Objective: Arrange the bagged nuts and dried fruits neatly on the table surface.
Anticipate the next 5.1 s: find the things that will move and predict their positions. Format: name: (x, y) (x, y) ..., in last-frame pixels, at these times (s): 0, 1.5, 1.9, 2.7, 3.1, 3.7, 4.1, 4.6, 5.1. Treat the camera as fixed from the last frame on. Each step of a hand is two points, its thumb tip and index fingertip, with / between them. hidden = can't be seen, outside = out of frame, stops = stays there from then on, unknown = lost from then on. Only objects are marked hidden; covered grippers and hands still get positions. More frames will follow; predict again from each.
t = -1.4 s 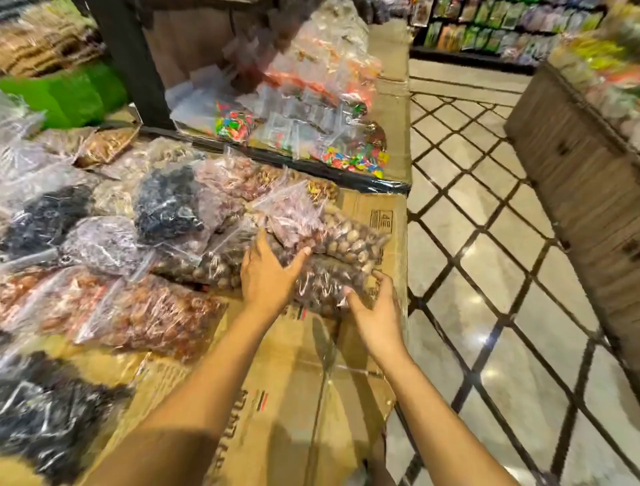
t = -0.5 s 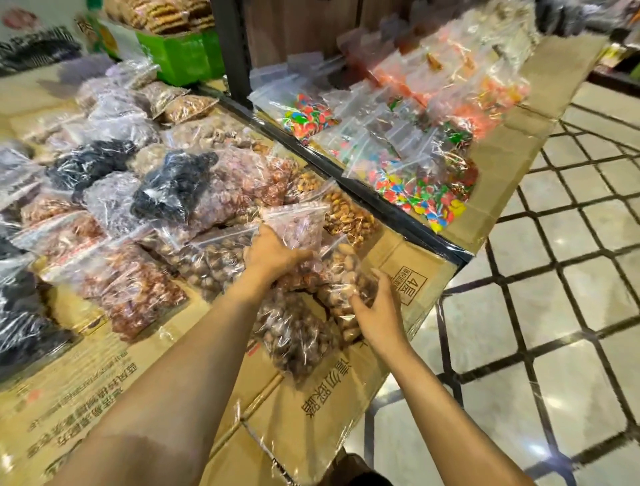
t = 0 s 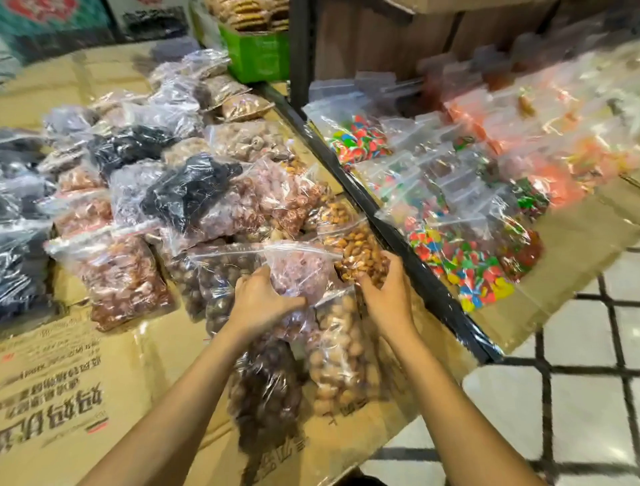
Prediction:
bag of pink dried fruit: (300, 281) (94, 358) (132, 308) (78, 304) (108, 303) stops
bag of pink dried fruit: (283, 195) (266, 271) (226, 335) (103, 350) (141, 369) (120, 375) (128, 377) stops
bag of black dried fruit: (188, 190) (188, 190) (188, 190) (188, 190) (188, 190) (188, 190) (188, 190) (181, 181) (163, 200)
left hand: (307, 299)/(285, 289) (92, 349)/(58, 336) (127, 308)/(110, 297) (77, 355)/(91, 346) (76, 372)/(56, 354) (34, 393)/(27, 379) (9, 342)/(7, 325) outside outside
right hand: (360, 274)/(378, 253) (247, 280)/(277, 266) (210, 342)/(240, 319) (86, 361)/(95, 344) (107, 379)/(177, 322) (90, 393)/(132, 323) (94, 263)/(176, 243) (151, 173)/(225, 171) (137, 209)/(196, 183)

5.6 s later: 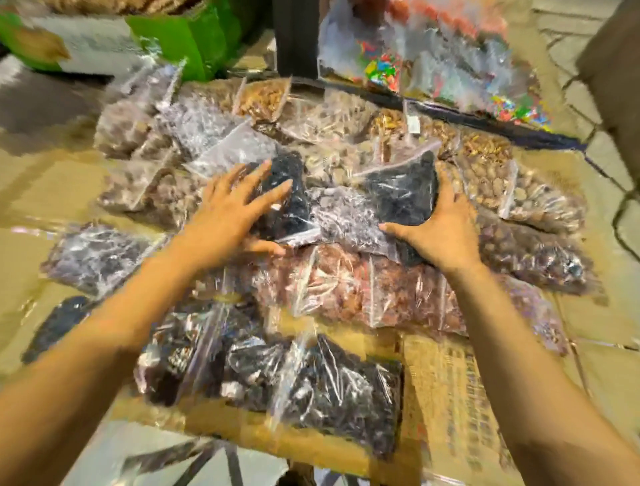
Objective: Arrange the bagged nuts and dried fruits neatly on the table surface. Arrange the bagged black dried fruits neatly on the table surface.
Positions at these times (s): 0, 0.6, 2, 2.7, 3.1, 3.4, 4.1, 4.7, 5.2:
bag of black dried fruit: (403, 197) (403, 193) (447, 352) (415, 412) (428, 409) stops
bag of black dried fruit: (283, 198) (291, 214) (288, 396) outside outside outside (10, 329) (69, 326) (42, 335)
left hand: (287, 249)/(289, 179) (270, 246)/(310, 190) (327, 364)/(290, 361) outside outside outside/(21, 448) outside outside/(38, 285) outside/(26, 266)
right hand: (382, 222)/(441, 167) (378, 222)/(439, 165) (461, 391)/(458, 317) (443, 485)/(419, 369) outside outside outside/(27, 304) (44, 328)/(145, 323) (62, 325)/(148, 320)

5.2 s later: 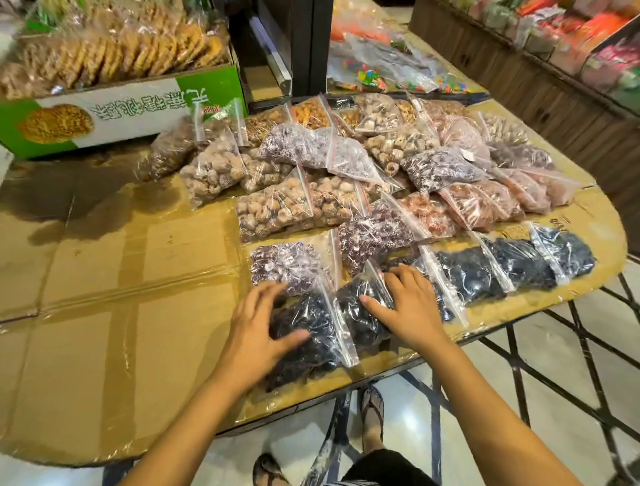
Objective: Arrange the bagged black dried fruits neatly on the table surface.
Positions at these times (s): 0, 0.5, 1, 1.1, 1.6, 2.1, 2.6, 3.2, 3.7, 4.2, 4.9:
bag of black dried fruit: (308, 336) (290, 338) stops
bag of purple dried fruit: (298, 144) (298, 144) (298, 144) (298, 144) (312, 144) (312, 160) (304, 144) (231, 231) (238, 281) (241, 281) (246, 280)
bag of purple dried fruit: (352, 159) (352, 159) (352, 159) (352, 159) (348, 158) (389, 154) (382, 154) (325, 204) (303, 234) (218, 259) (179, 299)
left hand: (313, 331)/(286, 277) (333, 233)/(306, 208) (345, 154)/(310, 132) (339, 145)/(304, 125) (334, 143)/(290, 122) (327, 173)/(284, 153) (311, 140)/(282, 149) (227, 232)/(203, 238) (229, 293)/(226, 260) (155, 237)/(213, 234) (148, 288)/(133, 287)
right hand: (361, 294)/(381, 281) (393, 228)/(405, 213) (363, 156)/(382, 156) (359, 154)/(380, 157) (360, 166)/(375, 170) (410, 148)/(421, 139) (402, 161)/(398, 159) (360, 188)/(356, 212) (337, 206)/(328, 233) (241, 204)/(240, 221) (242, 273)/(262, 259)

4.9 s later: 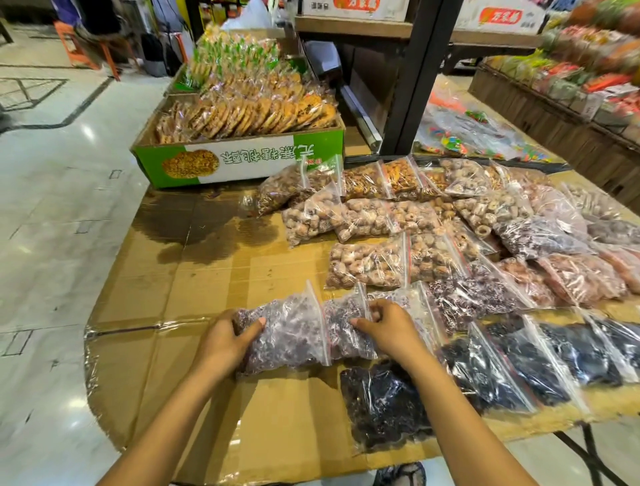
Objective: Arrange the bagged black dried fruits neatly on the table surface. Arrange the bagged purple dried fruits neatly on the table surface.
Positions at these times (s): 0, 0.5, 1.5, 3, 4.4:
bag of purple dried fruit: (540, 238) (540, 238) (540, 238) (554, 236) outside
bag of pink dried fruit with white label: (555, 208) (555, 208) (555, 208) (549, 202) outside
left hand: (264, 318)/(246, 314) (301, 321)/(294, 311) (623, 311)/(573, 265) (581, 248)/(526, 228) outside
right hand: (350, 317)/(364, 305) (351, 318)/(368, 302) outside (558, 207)/(561, 213) outside

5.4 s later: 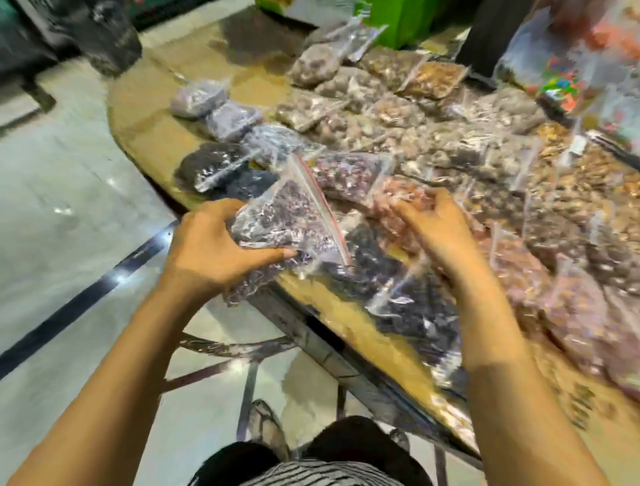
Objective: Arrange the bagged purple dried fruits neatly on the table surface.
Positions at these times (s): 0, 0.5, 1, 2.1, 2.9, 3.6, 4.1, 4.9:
bag of purple dried fruit: (285, 222) (179, 96) (178, 65) (187, 75) hidden hidden hidden (188, 95)
bag of light-colored round nuts: (503, 110) (503, 110) (503, 110) (503, 110) (503, 110) (504, 108) (388, 48) outside
bag of light-colored round nuts: (492, 155) (492, 155) (492, 155) (492, 155) (492, 155) (486, 154) (481, 131) (316, 84)
left hand: (289, 244)/(260, 227) (186, 106)/(168, 94) (175, 72)/(171, 55) (192, 65)/(193, 67) (476, 103)/(466, 79) (513, 104)/(473, 116) (381, 52)/(366, 41) outside
right hand: (382, 198)/(400, 194) (318, 148)/(368, 128) (250, 132)/(293, 117) (247, 134)/(288, 121) (523, 154)/(561, 180) (508, 147)/(541, 179) (508, 121)/(505, 136) (324, 72)/(334, 87)

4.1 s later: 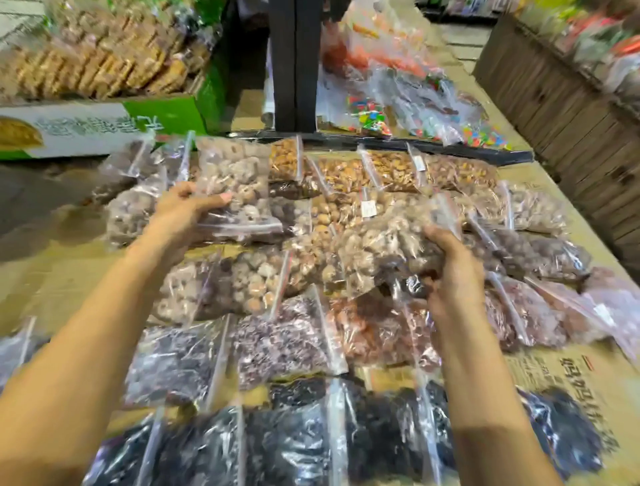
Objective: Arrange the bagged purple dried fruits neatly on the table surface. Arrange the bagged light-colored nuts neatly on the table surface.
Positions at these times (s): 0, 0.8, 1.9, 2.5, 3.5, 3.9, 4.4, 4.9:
bag of light-colored round nuts: (235, 187) outside outside outside (100, 217) (89, 213) outside outside
bag of light-colored round nuts: (395, 240) (185, 285) (1, 284) (14, 274) (41, 280) (28, 278) (8, 290) (8, 290)
left hand: (230, 196)/(206, 195) outside outside outside (81, 237)/(104, 205) (80, 226)/(85, 195) outside outside
right hand: (419, 229)/(417, 234) (190, 275)/(211, 276) outside/(55, 236) outside (75, 273)/(136, 273) (85, 286)/(116, 263) (15, 368)/(70, 349) outside

